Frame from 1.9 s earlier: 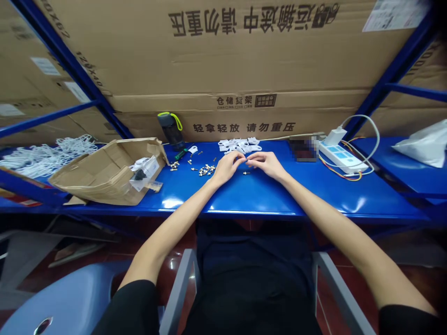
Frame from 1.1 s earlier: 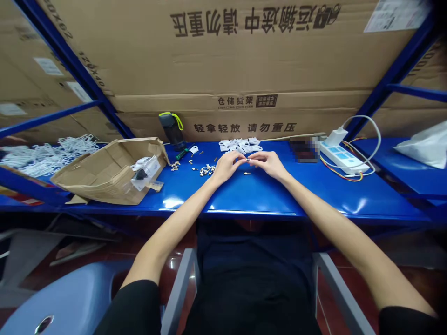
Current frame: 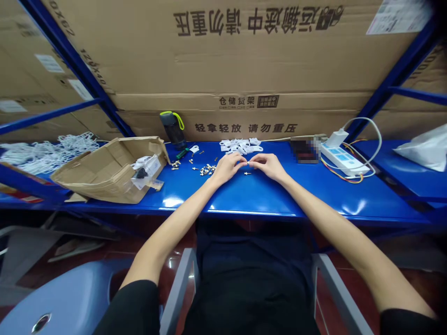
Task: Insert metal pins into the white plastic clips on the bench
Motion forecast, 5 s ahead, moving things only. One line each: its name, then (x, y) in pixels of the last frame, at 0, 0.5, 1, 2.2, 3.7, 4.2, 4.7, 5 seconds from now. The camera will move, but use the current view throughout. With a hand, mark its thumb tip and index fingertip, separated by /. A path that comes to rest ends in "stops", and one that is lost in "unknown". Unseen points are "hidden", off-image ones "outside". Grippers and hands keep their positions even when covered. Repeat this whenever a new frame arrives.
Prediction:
small metal pin: hidden hidden hidden hidden (232, 160) (245, 163) stops
small white plastic clip: hidden hidden hidden (262, 157) (261, 158) (250, 163) stops
left hand: (247, 163)/(247, 165) (247, 163)/(246, 164) (245, 168)/(246, 169) (223, 157)/(225, 156) (232, 159)/(232, 162) (244, 163)/(244, 165) stops
right hand: (247, 163)/(249, 165) (249, 164)/(248, 165) (248, 169)/(248, 170) (264, 158)/(259, 157) (262, 158)/(260, 159) (250, 162)/(249, 163) stops

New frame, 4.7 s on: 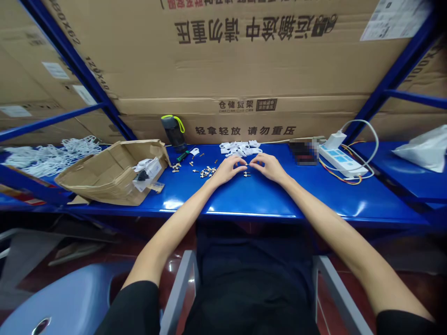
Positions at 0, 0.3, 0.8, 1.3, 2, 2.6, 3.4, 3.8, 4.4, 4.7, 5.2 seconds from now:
small white plastic clip: (250, 165) (249, 164) (260, 160) (256, 161) (250, 161) stops
right hand: (250, 164)/(249, 166) (251, 163)/(250, 165) (262, 161)/(259, 160) (256, 160)/(256, 162) (249, 159)/(250, 164) stops

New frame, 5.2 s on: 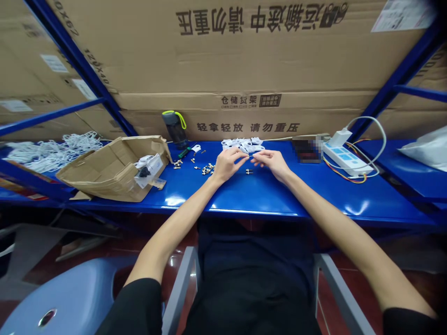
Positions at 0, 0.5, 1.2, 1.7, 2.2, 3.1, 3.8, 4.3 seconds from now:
small metal pin: (249, 156) (250, 155) (249, 160) (248, 167) stops
small white plastic clip: (253, 155) (252, 155) (251, 160) (251, 167) stops
left hand: (249, 158)/(247, 157) (249, 157)/(247, 156) (251, 161)/(247, 161) (248, 166)/(248, 167) (245, 166)/(245, 167) (218, 159)/(223, 159) (217, 157)/(217, 159) (225, 160)/(227, 162)
right hand: (252, 155)/(253, 158) (252, 156)/(252, 156) (249, 160)/(251, 163) (250, 166)/(249, 168) (253, 163)/(251, 165) (269, 157)/(267, 156) stops

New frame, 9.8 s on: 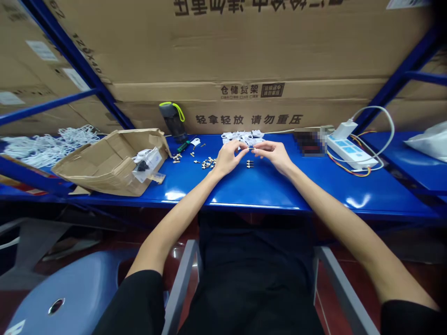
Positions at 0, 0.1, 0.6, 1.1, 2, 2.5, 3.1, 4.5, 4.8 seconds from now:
small metal pin: (249, 148) (249, 148) (250, 149) (249, 149) (246, 153) (242, 156) (250, 154) stops
small white plastic clip: (252, 149) (252, 149) (253, 150) (253, 150) (251, 160) (251, 157) (252, 153) (252, 151) (250, 169)
left hand: (251, 149)/(247, 151) (250, 149)/(247, 151) (251, 150)/(247, 151) (249, 149)/(246, 151) (244, 154)/(244, 154) (239, 157)/(240, 158) (251, 154)/(249, 156) (249, 151)/(249, 153) (246, 152)/(245, 154)
right hand: (252, 151)/(253, 149) (252, 151)/(253, 149) (252, 152)/(253, 150) (252, 152)/(253, 149) (252, 160)/(251, 161) (254, 157)/(253, 159) (252, 153)/(252, 155) stops

